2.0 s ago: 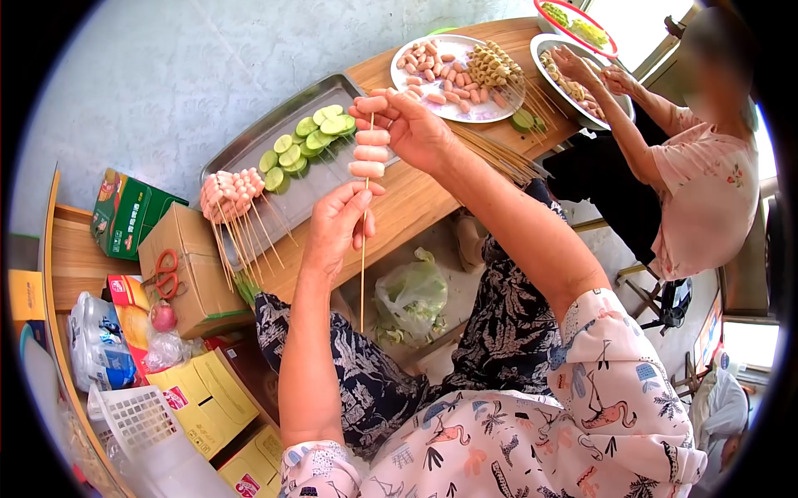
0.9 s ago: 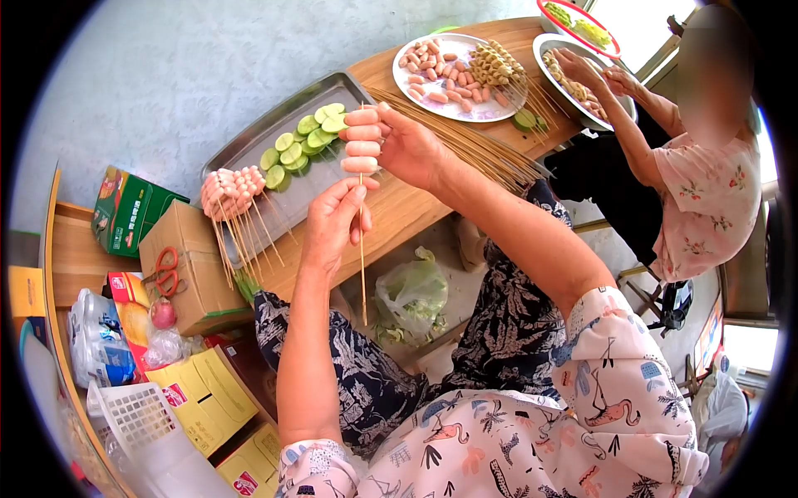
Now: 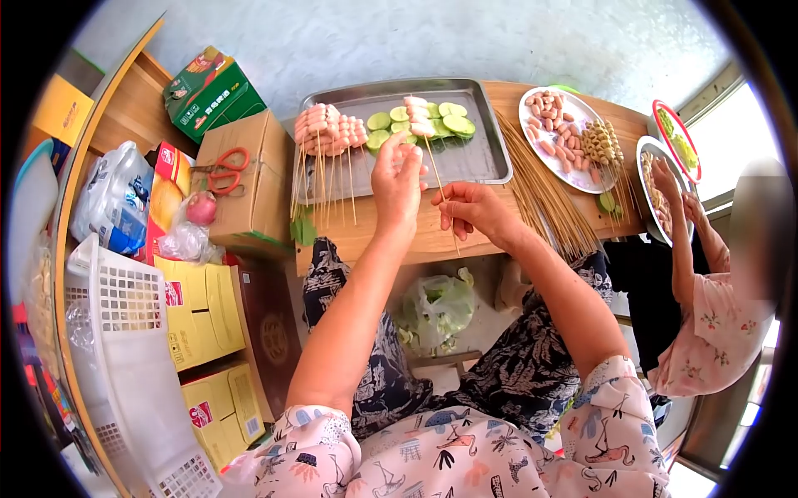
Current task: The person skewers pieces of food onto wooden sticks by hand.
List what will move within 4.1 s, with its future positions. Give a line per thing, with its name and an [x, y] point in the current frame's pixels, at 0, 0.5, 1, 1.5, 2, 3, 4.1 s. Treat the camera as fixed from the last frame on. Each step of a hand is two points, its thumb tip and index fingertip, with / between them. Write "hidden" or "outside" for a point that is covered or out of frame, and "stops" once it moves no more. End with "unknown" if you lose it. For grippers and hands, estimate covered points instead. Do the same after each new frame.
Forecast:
wooden skewer loaded with four sausages: [426, 139] [379, 141] [370, 145] stops
left hand: [419, 147]/[415, 137] [427, 151]/[434, 143] [433, 148]/[444, 146] [454, 151]/[463, 150] [448, 143]/[456, 139] [482, 159]/[489, 159] [460, 151]/[469, 154]
right hand: [441, 208]/[435, 205] [395, 183]/[395, 183] [388, 193]/[387, 186] [394, 187]/[396, 175] [481, 165]/[481, 167] [565, 189]/[567, 190] [566, 162]/[562, 150]

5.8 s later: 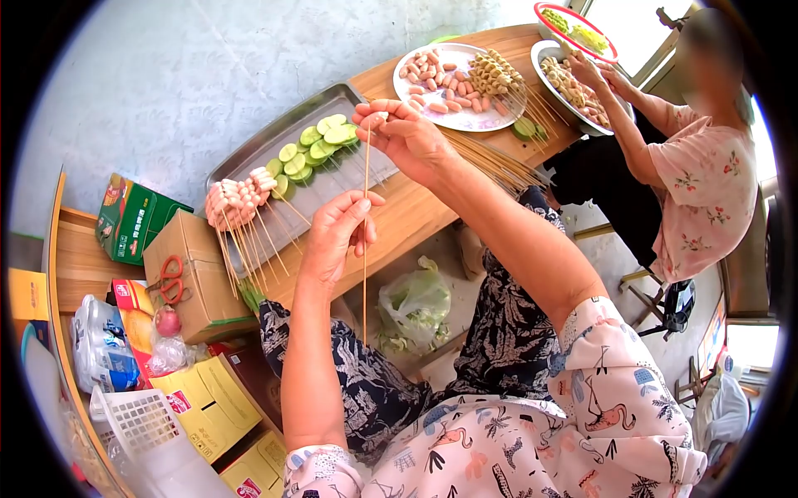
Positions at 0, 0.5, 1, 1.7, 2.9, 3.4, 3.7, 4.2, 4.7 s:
small pink sausage: [373, 121] [373, 120] [370, 121] [366, 127] [359, 132] [346, 162] [344, 176] [348, 176] [352, 177]
left hand: [366, 200]/[380, 204] [367, 201]/[380, 206] [367, 201]/[381, 206] [365, 201]/[380, 206] [363, 202]/[377, 205] [352, 196]/[367, 198] [346, 193]/[361, 193] [350, 194]/[364, 195] [354, 195]/[369, 197]
right hand: [377, 119]/[370, 107] [382, 122]/[366, 106] [385, 114]/[370, 106] [380, 117]/[363, 106] [371, 119]/[344, 134] [351, 155]/[337, 169] [354, 160]/[338, 178] [442, 113]/[435, 104] [429, 112]/[436, 109]

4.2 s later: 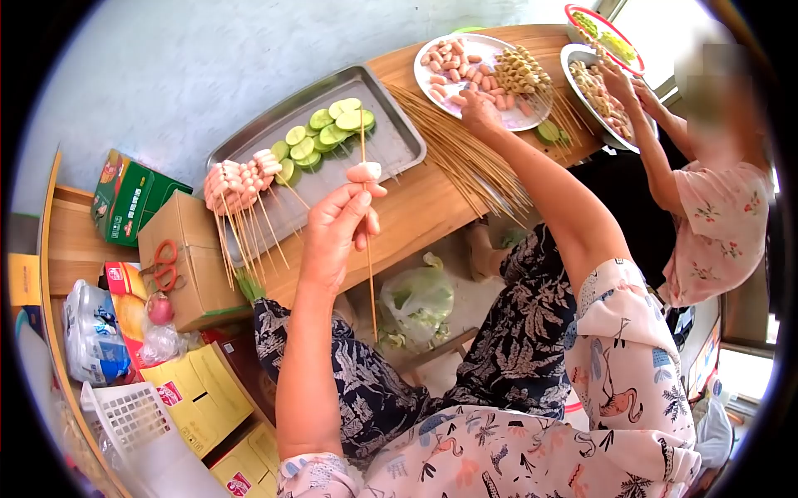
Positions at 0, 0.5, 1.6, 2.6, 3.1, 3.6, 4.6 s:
thin wooden skewer: [368, 228] [370, 223] [374, 245] [375, 240] [372, 242] stops
small pink sausage: [364, 172] [368, 173] [384, 194] [380, 185] [379, 186] [375, 185] [369, 183]
small pink sausage: hidden hidden [404, 111] [384, 113] [382, 112] [383, 113] [367, 134]
left hand: [365, 193]/[381, 195] [370, 194]/[385, 196] [383, 215]/[396, 220] [380, 207]/[395, 212] [379, 206]/[393, 210] unknown
right hand: [465, 107]/[458, 97] [451, 104]/[458, 102] [420, 108]/[415, 112] [402, 109]/[390, 110] [411, 100]/[382, 111] [410, 100]/[386, 107] [388, 123]/[374, 123]

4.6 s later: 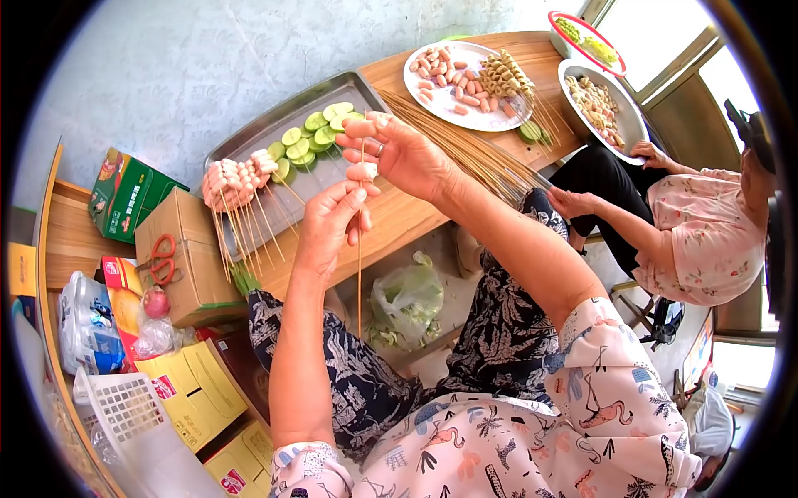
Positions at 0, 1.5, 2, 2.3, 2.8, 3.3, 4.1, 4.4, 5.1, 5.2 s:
small pink sausage: [360, 128] [355, 150] [351, 149] [363, 157] [379, 157] stops
small pink sausage: hidden hidden [446, 87] [405, 100] [386, 107] [384, 107] [381, 108] [380, 109] [374, 119] [375, 118]
left hand: [361, 189]/[375, 195] [357, 183]/[370, 187] [356, 184]/[370, 187] [363, 192]/[377, 198] [376, 194]/[388, 198] stops
right hand: [379, 118]/[367, 118] [459, 118]/[460, 94] [445, 85]/[443, 87] [423, 94]/[412, 92] [404, 100]/[385, 97] [403, 99]/[386, 98] [400, 101]/[380, 102] [400, 100]/[379, 100] [393, 107]/[372, 112] [396, 102]/[374, 107]

